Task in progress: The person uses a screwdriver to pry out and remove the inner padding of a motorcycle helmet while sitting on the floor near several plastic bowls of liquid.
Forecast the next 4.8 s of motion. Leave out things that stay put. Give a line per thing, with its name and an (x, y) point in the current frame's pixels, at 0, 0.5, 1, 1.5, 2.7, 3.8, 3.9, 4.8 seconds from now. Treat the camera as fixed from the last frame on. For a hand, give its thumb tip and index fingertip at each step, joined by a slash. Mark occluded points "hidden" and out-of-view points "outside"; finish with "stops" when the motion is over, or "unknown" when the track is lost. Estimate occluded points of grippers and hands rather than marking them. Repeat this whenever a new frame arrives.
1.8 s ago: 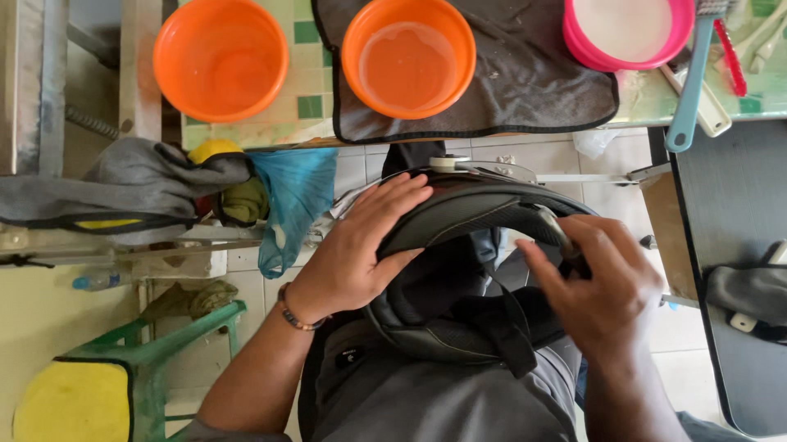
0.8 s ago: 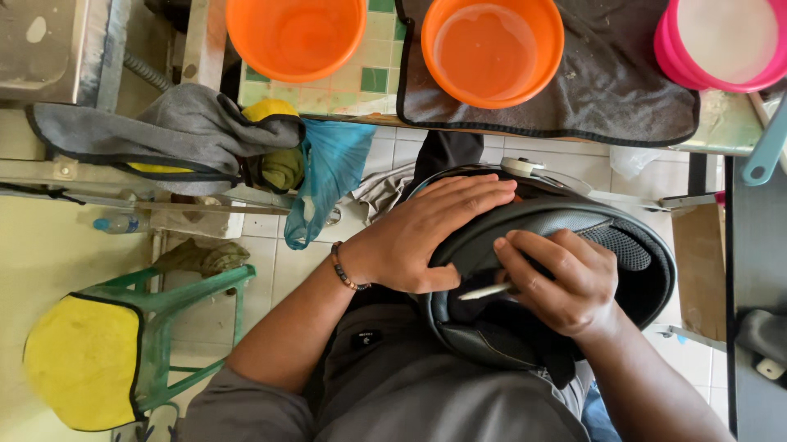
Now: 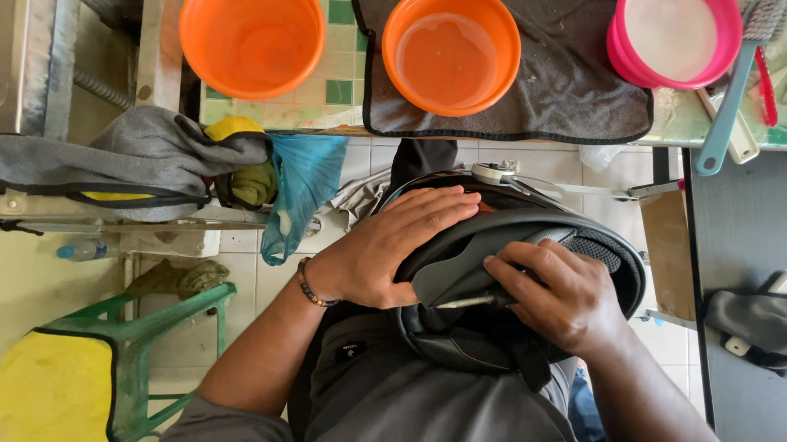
black motorcycle helmet: (510, 270) (503, 266) (503, 268) (504, 268) (549, 283) (499, 260) (497, 258) (488, 273)
black-handled screwdriver: (492, 298) (532, 270) (539, 267) (565, 264) (682, 228) (578, 170) (574, 169) (591, 183)
left hand: (428, 295)/(476, 218) (425, 295)/(471, 227) (428, 305)/(495, 253) (430, 306)/(503, 248) (439, 262)/(459, 207) (501, 242)/(529, 212) (477, 234)/(525, 198) (480, 213)/(482, 224)
right hand: (517, 287)/(492, 268) (567, 268)/(531, 234) (557, 253)/(538, 239) (592, 269)/(564, 240) (653, 245)/(663, 226) (599, 206)/(626, 208) (593, 204)/(623, 206) (557, 232)/(570, 191)

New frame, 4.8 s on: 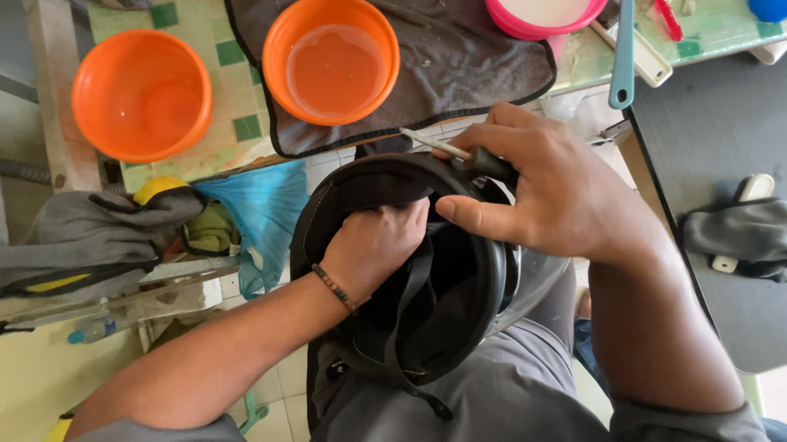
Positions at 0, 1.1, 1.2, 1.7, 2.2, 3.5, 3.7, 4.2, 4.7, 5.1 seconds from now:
black-handled screwdriver: (470, 157) (487, 161) (483, 159) (482, 155) (490, 157) (502, 145) (509, 146) (505, 156) (512, 157) (516, 169)
left hand: (409, 206)/(415, 216) (414, 204)/(430, 191) (419, 196)/(434, 181) (441, 172)/(436, 177) (436, 192)/(452, 188) (349, 190)/(380, 184) (351, 192)/(374, 182) (351, 216)/(368, 186) (344, 200)/(364, 192) (361, 235)/(355, 210)
right hand: (446, 213)/(459, 168) (465, 200)/(466, 166) (466, 197)/(465, 166) (461, 192)/(470, 169) (472, 196)/(478, 166) (483, 181)/(474, 145) (491, 181)/(480, 144) (488, 194)/(478, 155) (494, 195)/(486, 159) (501, 209)/(497, 172)

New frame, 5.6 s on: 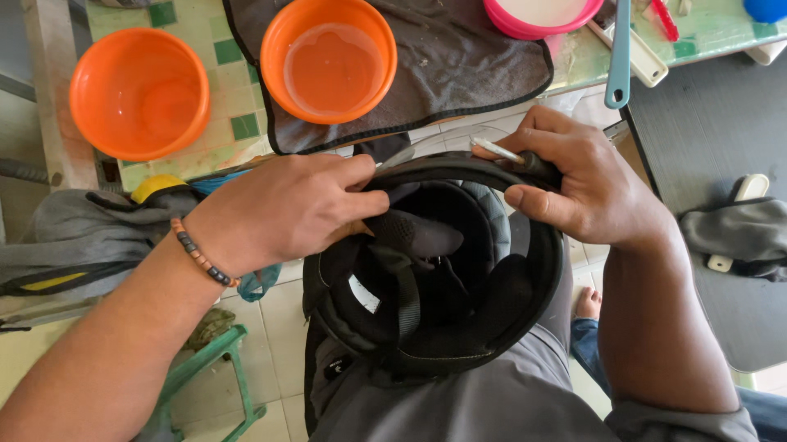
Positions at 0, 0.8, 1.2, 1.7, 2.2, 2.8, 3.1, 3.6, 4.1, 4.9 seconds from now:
black motorcycle helmet: (437, 264) (442, 260) (445, 260) (438, 260) (441, 260) (451, 262) (447, 263) (446, 272) stops
black-handled screwdriver: (521, 161) (546, 158) (546, 156) (546, 161) (564, 163) (377, 218) (387, 216) (431, 217) (456, 257) (464, 285)
left hand: (357, 226)/(358, 215) (348, 269)/(332, 233) (329, 263)/(332, 217) (334, 261)/(342, 200) (351, 264)/(340, 204) (373, 256)/(336, 205) (376, 253)/(355, 201) (331, 278)/(363, 205) (372, 267)/(374, 214) (360, 297)/(372, 234)
right hand: (508, 197)/(480, 151) (536, 190)/(502, 150) (515, 195)/(513, 164) (517, 191)/(522, 176) (526, 208)/(550, 159) (384, 221)/(369, 195) (393, 222)/(364, 205) (449, 241)/(418, 198) (486, 229)/(431, 226) (468, 259)/(463, 246)

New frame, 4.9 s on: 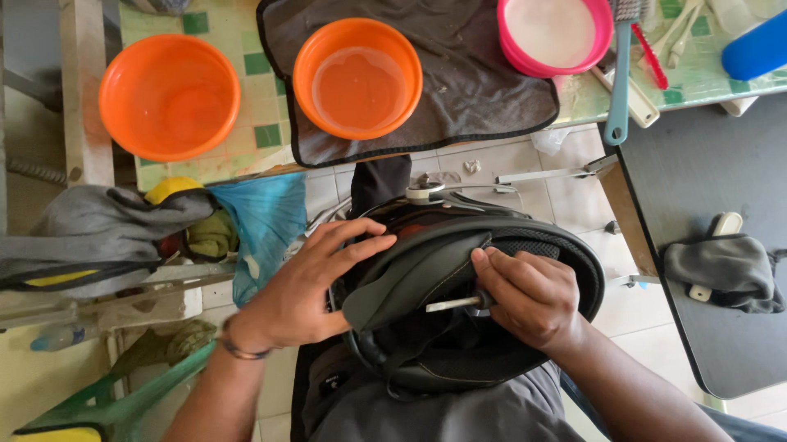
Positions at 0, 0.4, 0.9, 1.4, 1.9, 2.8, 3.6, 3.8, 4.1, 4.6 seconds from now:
black motorcycle helmet: (467, 292) (459, 294) (462, 290) (455, 290) (460, 287) (450, 277) (449, 279) (448, 283) stops
black-handled screwdriver: (480, 301) (460, 299) (443, 293) (566, 217) (556, 223) (543, 217) (539, 214) (538, 217) stops
left hand: (379, 308)/(396, 247) (442, 237)/(478, 207) (441, 226)/(477, 212) (425, 235)/(466, 224) (429, 228)/(436, 246) (434, 288)/(411, 244) (423, 248)/(423, 222) (420, 259)/(417, 234) (408, 253)/(418, 227) (404, 248)/(417, 230)
right hand: (484, 276)/(479, 263) (483, 277)/(460, 261) (455, 265)/(450, 257) (535, 239)/(533, 205) (538, 239)/(533, 208) (529, 233)/(527, 207) (529, 233)/(524, 209) (529, 236)/(522, 207) stops

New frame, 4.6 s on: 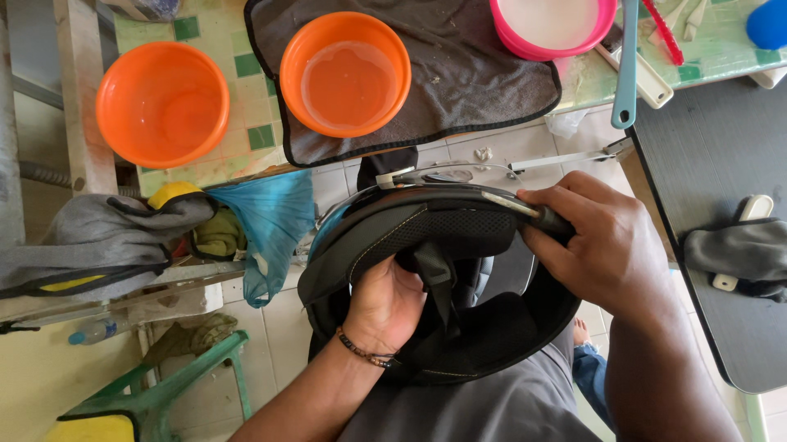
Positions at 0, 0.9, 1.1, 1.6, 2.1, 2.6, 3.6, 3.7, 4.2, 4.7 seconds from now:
left hand: (401, 243)/(415, 224) (410, 261)/(403, 230) (407, 265)/(397, 239) (354, 241)/(405, 207) (385, 239)/(406, 218) (386, 231)/(412, 212) (417, 243)/(430, 215) (412, 240)/(424, 212) (346, 247)/(400, 215) (352, 246)/(413, 218)

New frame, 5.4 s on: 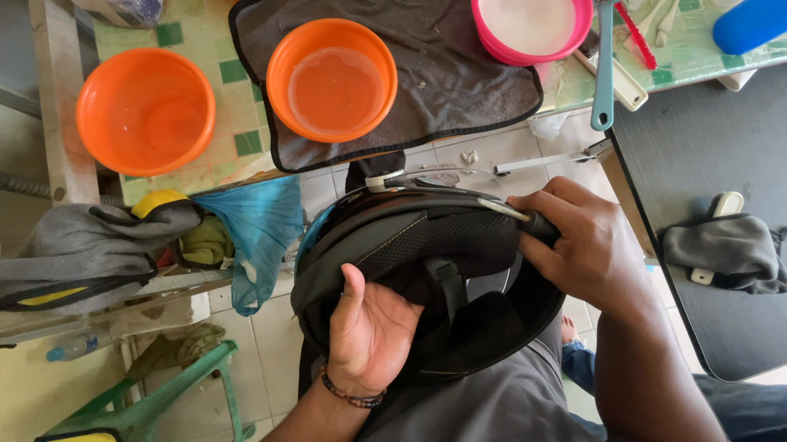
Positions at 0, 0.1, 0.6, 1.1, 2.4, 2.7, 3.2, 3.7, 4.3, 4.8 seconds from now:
left hand: (346, 271)/(404, 235) (349, 268)/(402, 234) (362, 267)/(404, 234) (353, 267)/(380, 240) (396, 295)/(371, 250) (384, 236)/(408, 221) (382, 241)/(398, 230) (383, 245)/(398, 229) (392, 249)/(441, 234) (435, 243)/(443, 234)

